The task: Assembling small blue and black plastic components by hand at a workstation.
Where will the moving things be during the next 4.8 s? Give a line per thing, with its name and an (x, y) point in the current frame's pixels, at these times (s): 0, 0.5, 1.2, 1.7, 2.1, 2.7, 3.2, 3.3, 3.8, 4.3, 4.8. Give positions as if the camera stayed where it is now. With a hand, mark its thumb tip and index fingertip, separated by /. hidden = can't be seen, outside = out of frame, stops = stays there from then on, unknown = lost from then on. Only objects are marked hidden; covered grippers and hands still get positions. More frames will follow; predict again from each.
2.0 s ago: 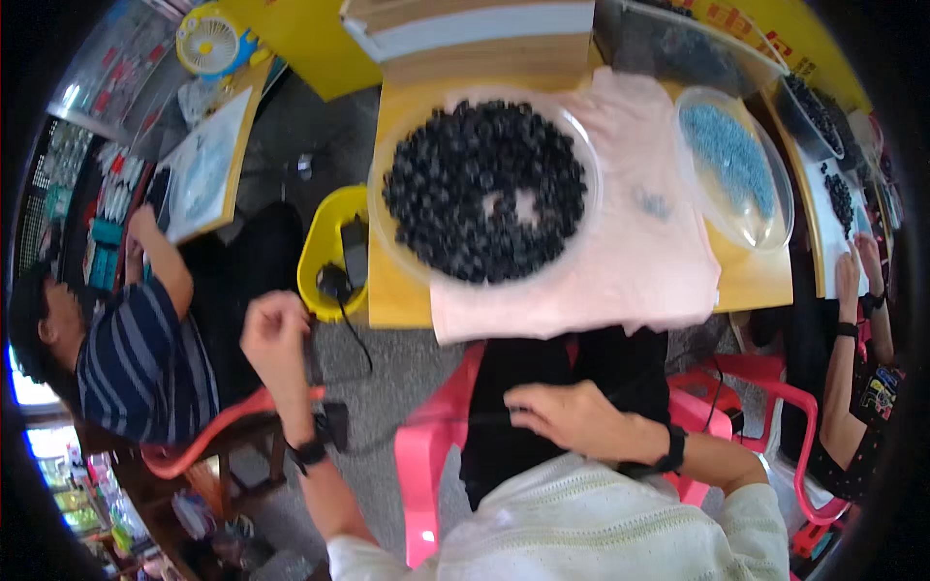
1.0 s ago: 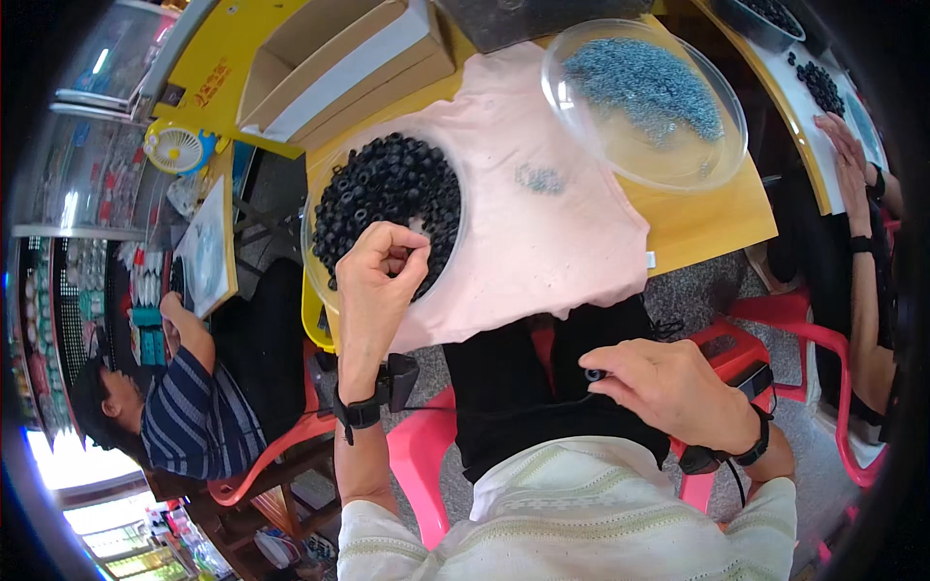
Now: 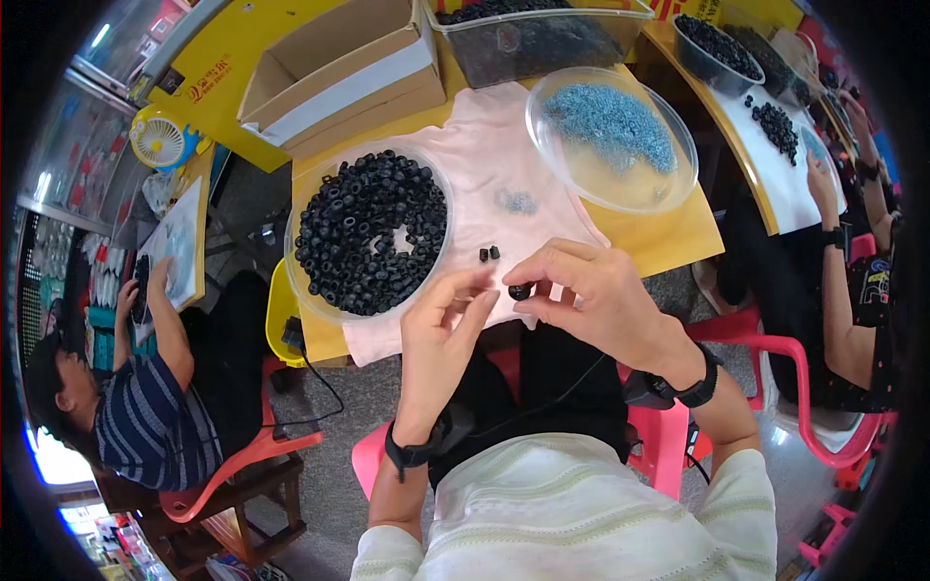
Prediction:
black plastic barrel housing: (519, 290) (509, 322) (479, 321) (386, 361) (412, 349) (507, 357) (497, 336) (504, 328) (518, 304) (530, 299) (532, 291)
small black plastic plunger: (494, 253) (494, 253) (494, 253) (491, 246) (500, 239) (513, 352) (501, 333) (508, 321) (520, 288) (528, 284) (535, 278)
left hand: (492, 300)/(486, 267) (493, 321)/(504, 304) (469, 330)/(475, 313) (377, 362)/(383, 354) (402, 354)/(410, 338) (500, 368)/(496, 346) (500, 355)/(492, 327) (504, 346)/(498, 318) (509, 317)/(514, 300) (517, 309)/(518, 298) (526, 300)/(526, 290)
right hand: (527, 306)/(516, 281) (514, 335)/(491, 300) (512, 272)/(501, 254) (499, 254)/(500, 243) (505, 252)/(512, 242) (524, 356)/(522, 340) (518, 344)/(519, 320) (528, 335)/(523, 306) (539, 313)/(532, 280) (541, 307)/(542, 280) (546, 301)/(558, 283)

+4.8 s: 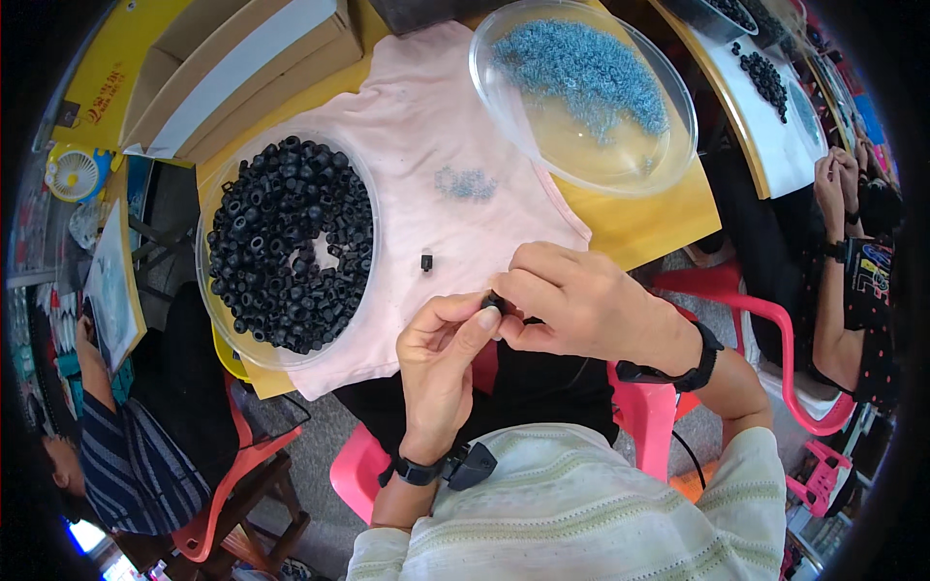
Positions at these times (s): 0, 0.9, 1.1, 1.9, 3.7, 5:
black plastic barrel housing: (491, 305) (475, 294) (479, 292) (485, 299) (476, 300) hidden
left hand: (484, 316)/(484, 301) (470, 304)/(468, 290) (474, 301)/(471, 287) (478, 303)/(495, 291) (474, 315)/(475, 293) (508, 307)/(508, 289)
right hand: (510, 315)/(524, 299) (492, 309)/(507, 291) (493, 304)/(504, 284) (489, 312)/(511, 295) (526, 283)/(540, 266) (469, 243)/(508, 264)

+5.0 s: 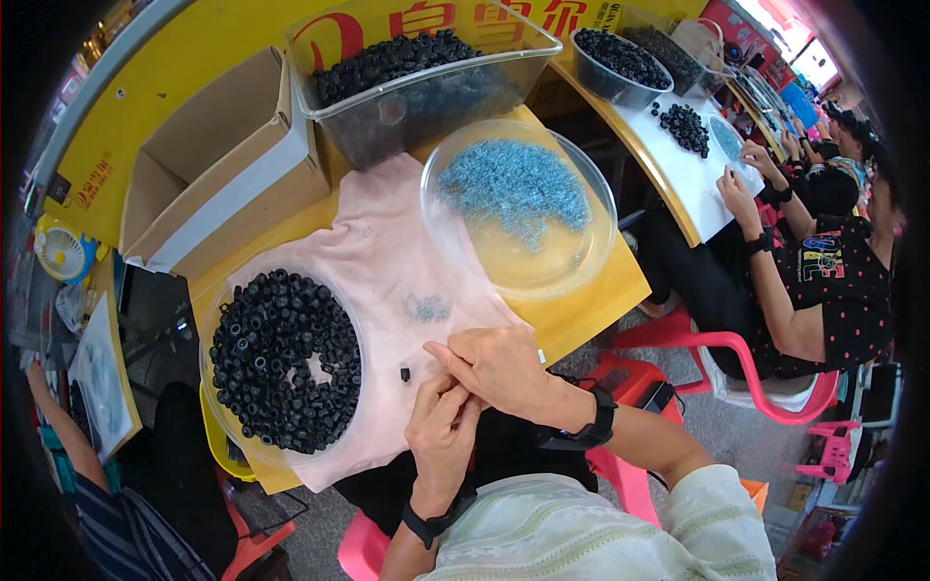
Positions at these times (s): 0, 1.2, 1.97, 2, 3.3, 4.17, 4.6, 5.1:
black plastic barrel housing: hidden hidden hidden hidden hidden (288, 374) (414, 394) (455, 374)
left hand: (474, 397)/(472, 383) (482, 393)/(478, 378) (455, 415)/(467, 402) (455, 415)/(467, 402) (394, 409)/(391, 391) (300, 369)/(287, 361) (425, 407)/(407, 384) (458, 384)/(453, 364)
right hand: (435, 350)/(469, 363) (450, 347)/(483, 360) (487, 424)/(473, 391) (486, 422)/(473, 385) (450, 91)/(433, 54) (455, 352)/(454, 345) (460, 299)/(456, 293) (458, 288)/(452, 279)

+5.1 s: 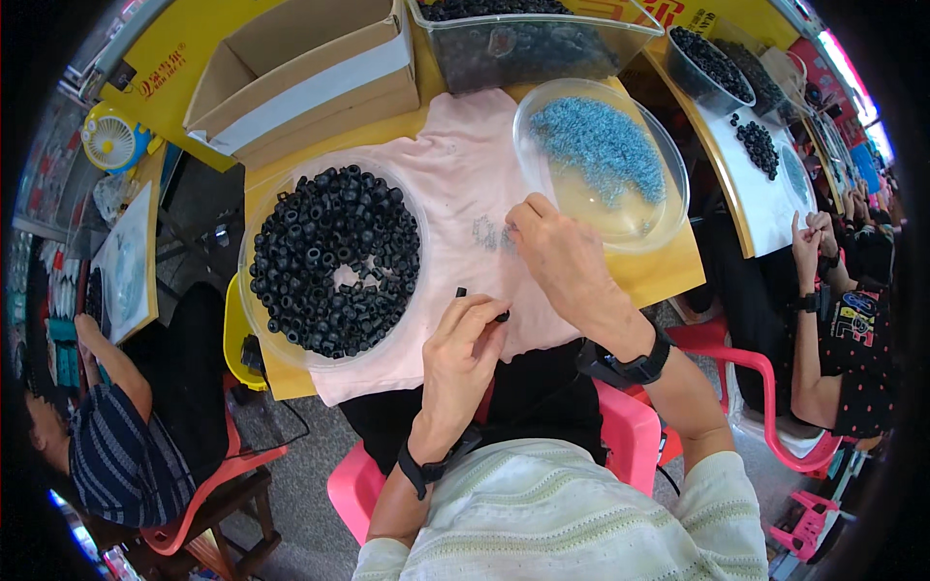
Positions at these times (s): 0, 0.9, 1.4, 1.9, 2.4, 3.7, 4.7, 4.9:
black plastic barrel housing: (501, 315) (490, 321) (484, 328) (474, 342) (502, 338) (509, 347) (455, 369) (450, 370)
tiny bluish metal spring: hidden hidden hidden hidden hidden (517, 341) (459, 367) (455, 368)
left hand: (502, 327)/(503, 304) (490, 336)/(483, 304) (475, 343)/(478, 309) (453, 339)/(475, 331) (471, 324)/(498, 333) (505, 360)/(493, 345) (443, 375)/(451, 358) (440, 377)/(442, 360)
right hand: (522, 234)/(518, 223) (540, 281)/(548, 271) (536, 297)/(529, 283) (536, 286)/(532, 270) (521, 346)/(504, 321) (531, 342)/(530, 324) (485, 317)/(474, 297) (487, 316)/(463, 296)

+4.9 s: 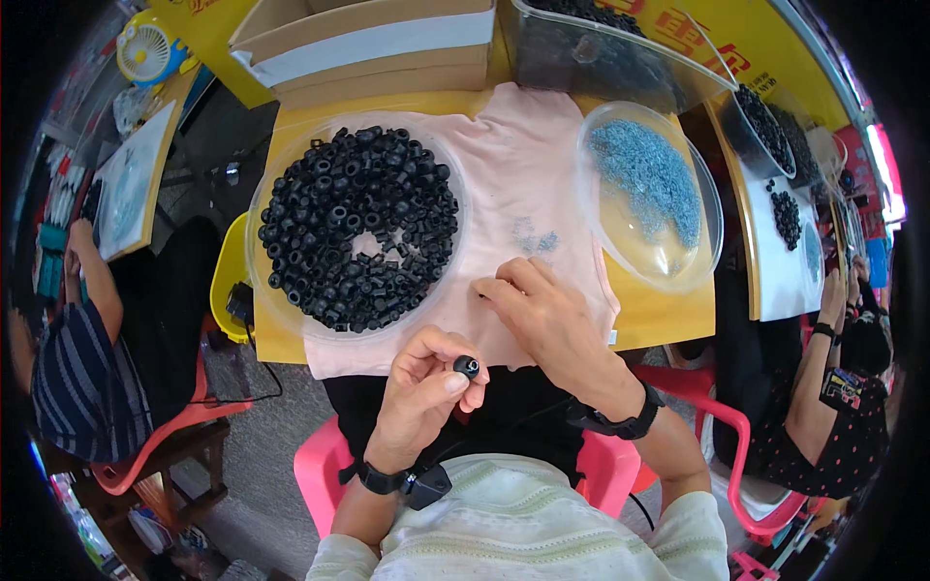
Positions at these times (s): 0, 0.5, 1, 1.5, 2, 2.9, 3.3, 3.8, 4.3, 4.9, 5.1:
small black plastic plunger: (489, 289) (489, 285) (522, 340) (530, 351) (525, 342) (540, 342) (540, 336) (534, 343) (538, 331) hidden hidden
black plastic barrel housing: (466, 367) (476, 373) (495, 351) (513, 355) (512, 348) (529, 352) (532, 346) (534, 353) (535, 339) stops
tiny bluish metal spring: (472, 366) (482, 371) (499, 351) hidden hidden hidden hidden hidden hidden hidden hidden
left hand: (455, 373)/(459, 355) (467, 383)/(471, 361) (483, 361)/(488, 339) (508, 369)/(505, 347) (499, 360)/(503, 340) (518, 363)/(518, 347) (518, 357)/(520, 345) (516, 364)/(518, 354) (521, 346)/(524, 335) stops
right hand: (507, 318)/(490, 293) (496, 298)/(496, 286) (539, 345)/(529, 328) (542, 358)/(540, 342) (535, 354)/(539, 333) (548, 353)/(555, 332) (543, 368)/(553, 335) (539, 368)/(553, 343) (542, 358)/(558, 331) (547, 354)/(556, 327) (544, 356)/(552, 334)

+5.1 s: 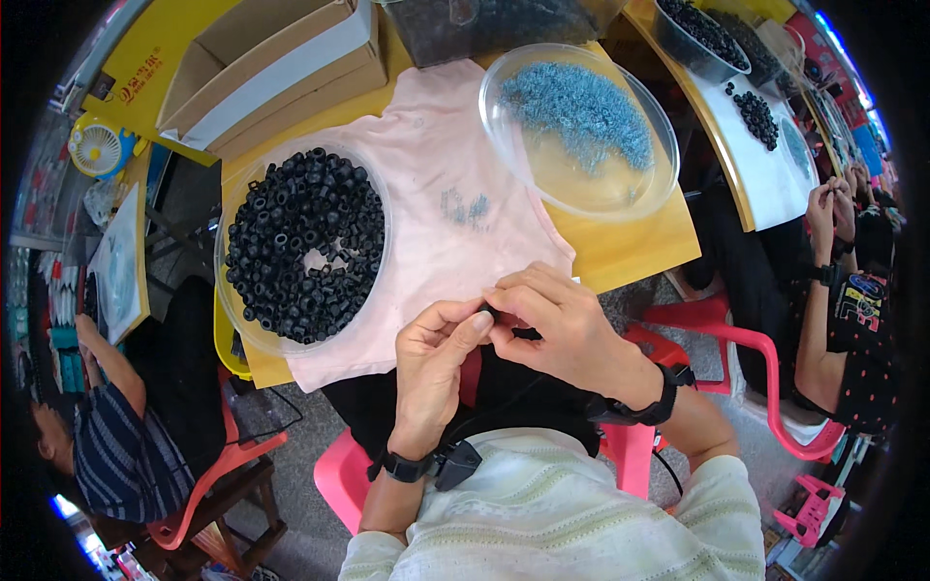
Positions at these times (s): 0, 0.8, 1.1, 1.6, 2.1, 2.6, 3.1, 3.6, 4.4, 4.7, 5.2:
black plastic barrel housing: (487, 309) (479, 303) (483, 307) (483, 304) (488, 301) (492, 298) (495, 292) (505, 297) (502, 296) (502, 301) (498, 293)
left hand: (478, 320)/(483, 302) (463, 308)/(469, 291) (476, 320)/(483, 295) (481, 317)/(481, 287) (482, 315)/(490, 290) (487, 306)/(493, 285) (485, 298)/(497, 282) (493, 303)/(507, 288) (485, 302)/(506, 284) (485, 302)/(505, 292) (484, 298)/(498, 289)
right hand: (501, 324)/(497, 300) (498, 326)/(489, 295) (507, 309)/(503, 292) (511, 298)/(510, 280) (504, 301)/(502, 288) (512, 291)/(509, 277) (511, 312)/(509, 276) (515, 312)/(512, 275) (516, 305)/(515, 272) (513, 306)/(511, 279) (508, 303)/(506, 273)

